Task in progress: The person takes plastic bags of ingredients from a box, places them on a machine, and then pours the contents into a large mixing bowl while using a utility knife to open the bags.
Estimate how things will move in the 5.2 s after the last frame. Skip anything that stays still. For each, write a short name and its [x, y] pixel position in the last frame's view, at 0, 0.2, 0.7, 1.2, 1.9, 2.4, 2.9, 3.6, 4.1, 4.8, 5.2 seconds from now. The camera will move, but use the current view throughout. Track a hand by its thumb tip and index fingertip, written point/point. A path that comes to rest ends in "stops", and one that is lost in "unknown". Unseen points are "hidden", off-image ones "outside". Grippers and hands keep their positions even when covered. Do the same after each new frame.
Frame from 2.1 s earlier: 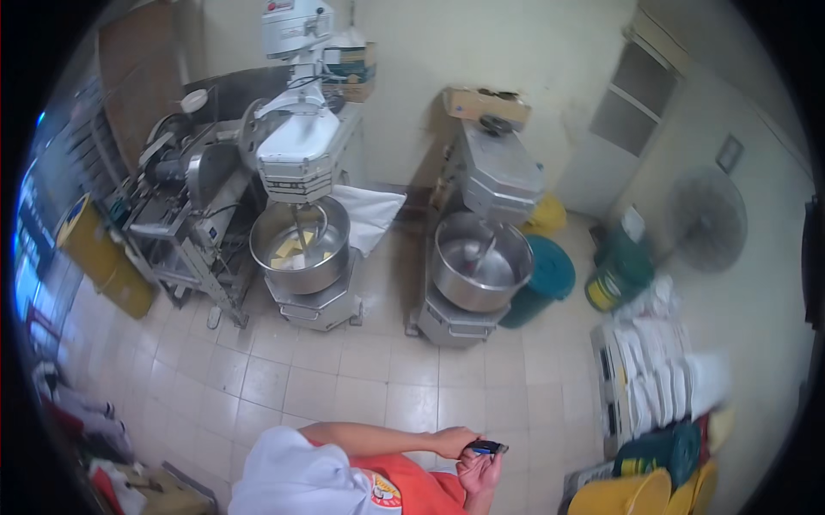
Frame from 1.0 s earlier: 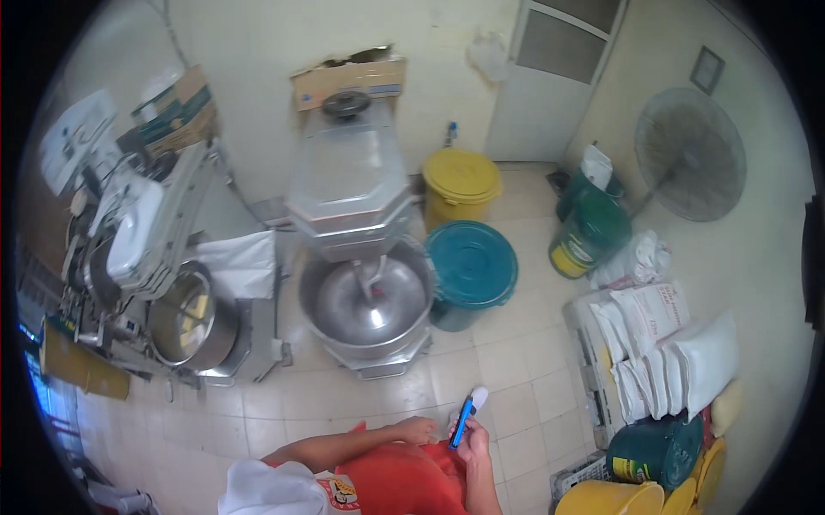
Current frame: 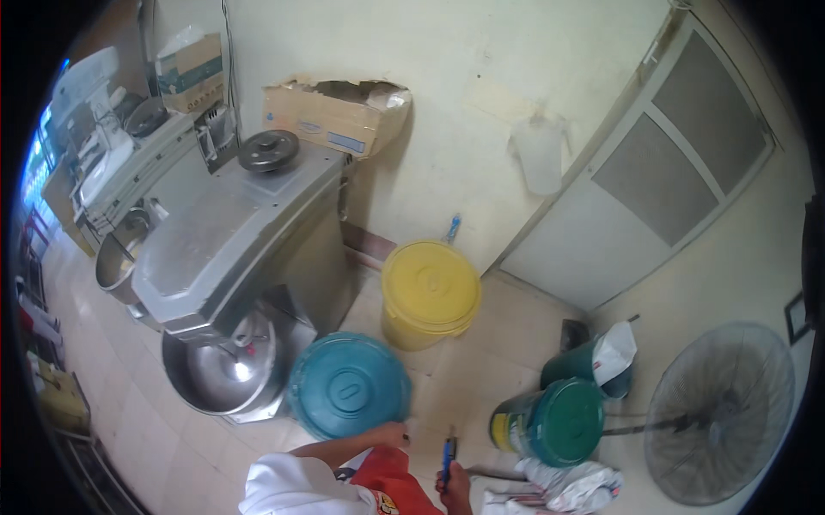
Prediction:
blue utility knife: [447, 461] [483, 421] [525, 338] [481, 253] [380, 46] [379, 43] [385, 40] [363, 63] [373, 44] [388, 41] [388, 40]
plastic bag of white powder: hidden hidden hidden hidden [305, 80] [280, 93] [336, 61] [168, 252] [164, 257] stops
plastic bag of white powder: hidden hidden hidden hidden hidden hidden [341, 80] [198, 229] [193, 236] stops
left hand: [411, 442]/[405, 433] [470, 390]/[471, 373] [427, 171]/[417, 165] [355, 118]/[338, 118] [318, 100]/[311, 95] [295, 95]/[288, 88] [340, 83]/[330, 81] [205, 224]/[181, 232] [304, 111]/[290, 103] [312, 96]/[304, 90] [314, 98]/[307, 92]
right hand: [455, 461]/[448, 467] [491, 415]/[480, 423] [529, 330]/[523, 337] [477, 263]/[479, 258] [374, 51]/[381, 52] [370, 52]/[379, 52] [374, 48]/[381, 49] [362, 70]/[368, 69] [366, 56]/[375, 55] [373, 55]/[382, 55] [372, 53]/[382, 53]

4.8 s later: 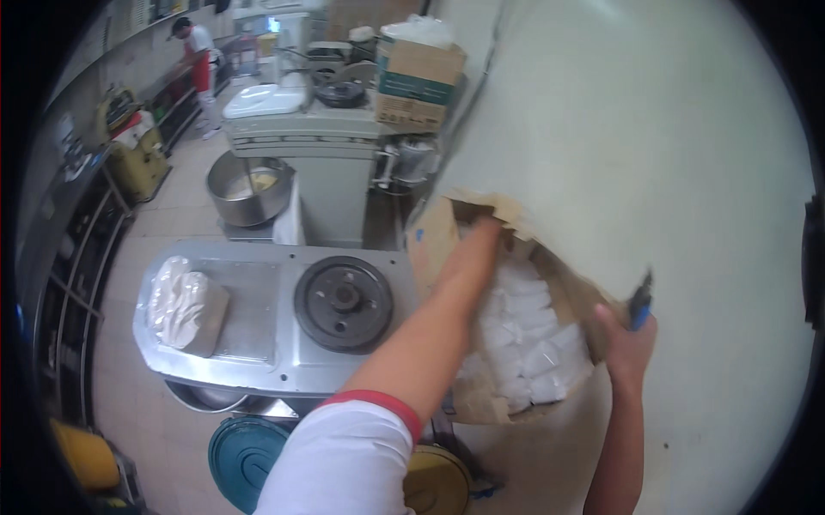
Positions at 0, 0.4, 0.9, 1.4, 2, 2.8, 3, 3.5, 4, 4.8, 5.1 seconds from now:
blue utility knife: [641, 304] [640, 304] [656, 313] [649, 284] [649, 274] [611, 283] [614, 281] [614, 273] [621, 269] [632, 263] [631, 275]
torn brown cardboard box: [503, 313] [503, 314] [519, 314] [500, 303] [511, 315] [497, 326] [496, 323] [491, 321] [492, 315] [521, 329] [520, 337]
pair of plastic bags of white powder: hidden hidden hidden [495, 229] [538, 304] [248, 314] [243, 317] [251, 324] stops
bunch of white ingredient bags: [558, 363] [558, 363] [558, 363] [558, 363] [558, 363] [558, 363] [558, 363] [558, 363] [558, 354] [573, 346] [566, 358]
left hand: [508, 242]/[509, 223] [506, 248]/[509, 229] [523, 252]/[529, 237] [507, 239]/[513, 227] [524, 301]/[520, 284] [279, 342]/[264, 326] [276, 346]/[259, 328] [312, 394]/[269, 348] [562, 382]/[563, 349] [575, 361]/[572, 351] [555, 378]/[577, 350]
right hand: [599, 309]/[612, 319] [601, 305]/[613, 319] [617, 315]/[631, 324] [604, 289]/[621, 292] [615, 284]/[631, 283] [582, 303]/[602, 296] [584, 303]/[604, 295] [581, 294]/[594, 297] [589, 291]/[602, 297] [603, 287]/[619, 291] [602, 301]/[612, 303]

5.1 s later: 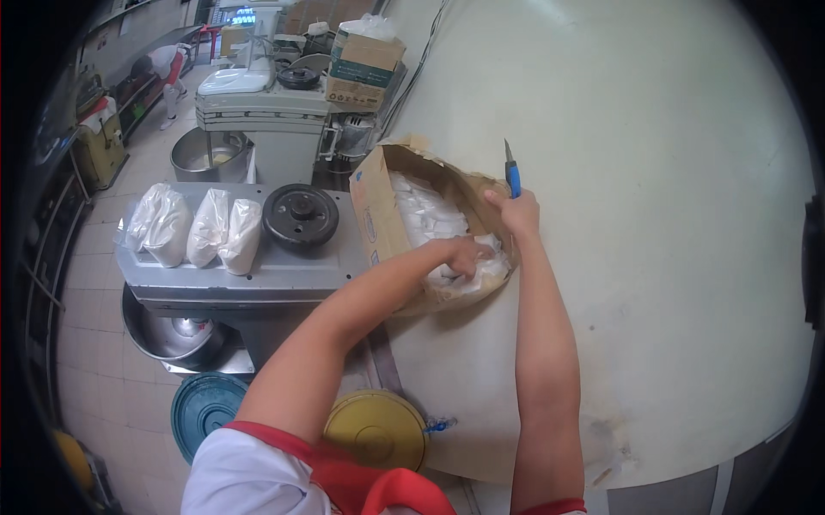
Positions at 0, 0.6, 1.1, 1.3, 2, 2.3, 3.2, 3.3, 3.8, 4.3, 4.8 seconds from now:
blue utility knife: [513, 175] [498, 180] [497, 186] [499, 187] [501, 184] [500, 178] [513, 183] [518, 184] [514, 184] stops
torn brown cardboard box: [432, 229] [425, 219] [427, 222] [425, 221] [424, 219] [416, 219] [422, 219] [426, 220] [422, 219] stops
bunch of white ingredient bags: [480, 264] [474, 268] [471, 277] [477, 267] [467, 254] [472, 254] [471, 261] [475, 263] [470, 254] [460, 260] [458, 248]
left hand: [471, 277]/[488, 257] [474, 276]/[492, 271] [478, 280]/[495, 271] [483, 277]/[500, 268] [488, 279]/[499, 278] [486, 280]/[499, 273] [507, 298]/[505, 295] [509, 301]/[508, 300] [500, 285]/[501, 282] [476, 274]/[477, 227] [468, 272]/[463, 231]
right hand: [491, 194]/[503, 201] [476, 200]/[491, 209] [477, 207]/[488, 212] [476, 203]/[490, 211] [481, 205]/[491, 208] [478, 199]/[488, 205] [486, 200]/[499, 202] [492, 199]/[502, 202] [490, 202]/[502, 205] [486, 200]/[497, 202] [482, 202]/[496, 201]

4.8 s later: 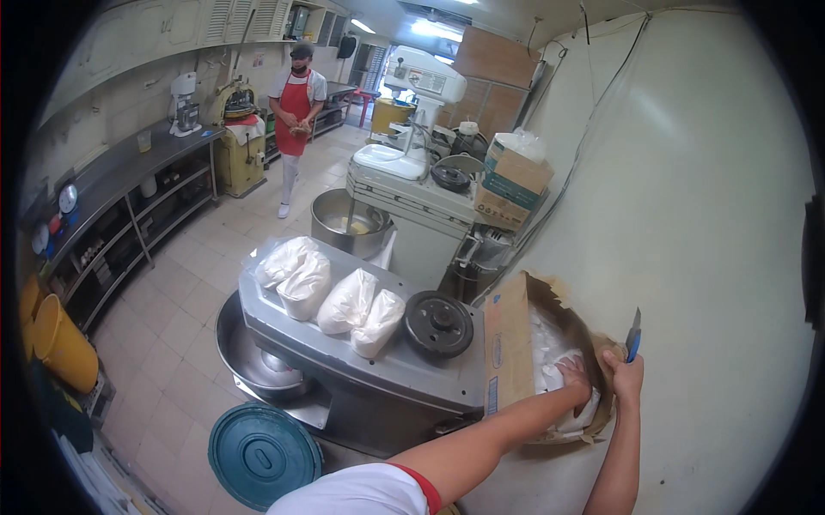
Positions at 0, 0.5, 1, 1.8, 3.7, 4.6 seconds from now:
blue utility knife: [633, 340] [640, 336] [624, 329] [557, 368] [621, 340] [623, 341]
torn brown cardboard box: [544, 360] [545, 364] [529, 375] [517, 378] [546, 379] [537, 362]
bunch of white ingredient bags: [570, 390] [572, 391] [558, 361] [255, 481] [256, 352] [256, 352]
small white ingredient bag: hidden hidden hidden hidden [545, 358] [563, 347]
left hand: [571, 414]/[578, 373] [566, 398]/[573, 383] [523, 367]/[504, 366] [245, 484]/[241, 487] [537, 388]/[539, 379] [557, 326]/[550, 337]
right hand: [606, 354]/[617, 353] [613, 350]/[620, 350] [602, 345]/[613, 345] [547, 380]/[561, 374] [603, 355]/[615, 362] [604, 356]/[616, 361]

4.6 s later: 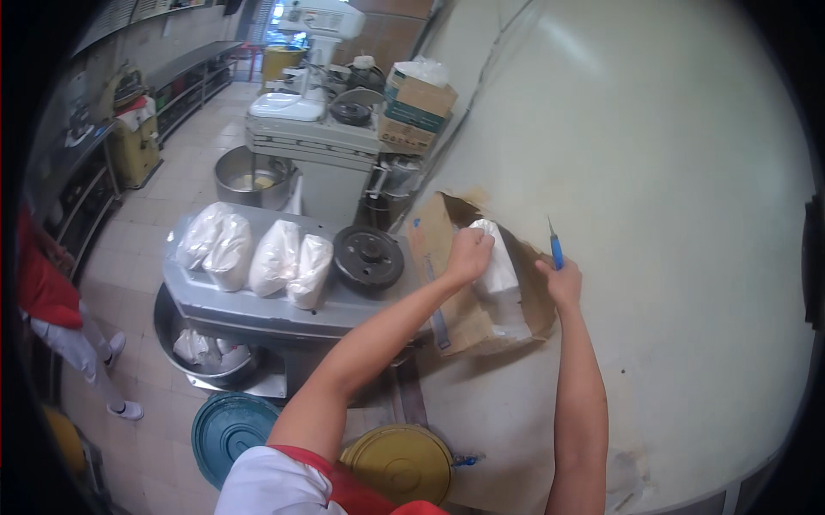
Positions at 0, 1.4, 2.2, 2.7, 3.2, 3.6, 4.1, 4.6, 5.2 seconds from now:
blue utility knife: [556, 248] [276, 473] [265, 506] outside outside outside outside outside [191, 511]
small white ingredient bag: [494, 261] [291, 365] [195, 307] stops
left hand: [488, 241]/[483, 252] outside outside outside outside outside outside outside outside/[146, 505]
right hand: [540, 263]/[552, 268] [267, 454]/[255, 451] outside outside outside outside outside outside [175, 495]/[177, 497]

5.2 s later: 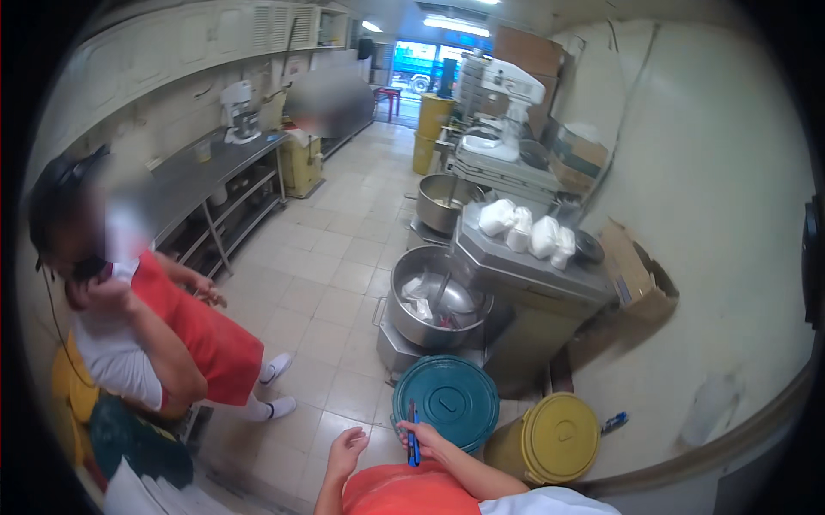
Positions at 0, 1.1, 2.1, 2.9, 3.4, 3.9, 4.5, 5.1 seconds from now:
blue utility knife: [412, 440] [479, 217] [490, 227] [436, 178] [440, 178] [430, 206] [419, 203] [419, 201]
plastic bag of white powder: [496, 216] [496, 216] [497, 215] [418, 168] [420, 172] [426, 183] stops
left hand: [368, 442]/[362, 432] [320, 282]/[319, 284] [395, 215]/[397, 218] [423, 175]/[435, 173] [426, 177]/[425, 181] [435, 171]/[431, 177] [438, 171]/[436, 178] [437, 177]/[438, 182]
right hand: [402, 423]/[399, 428] [478, 226]/[483, 227] [484, 227]/[487, 230] [430, 178]/[432, 178] [435, 179]/[436, 179] [438, 204]/[432, 205] [440, 198]/[433, 200] [439, 197]/[431, 200]

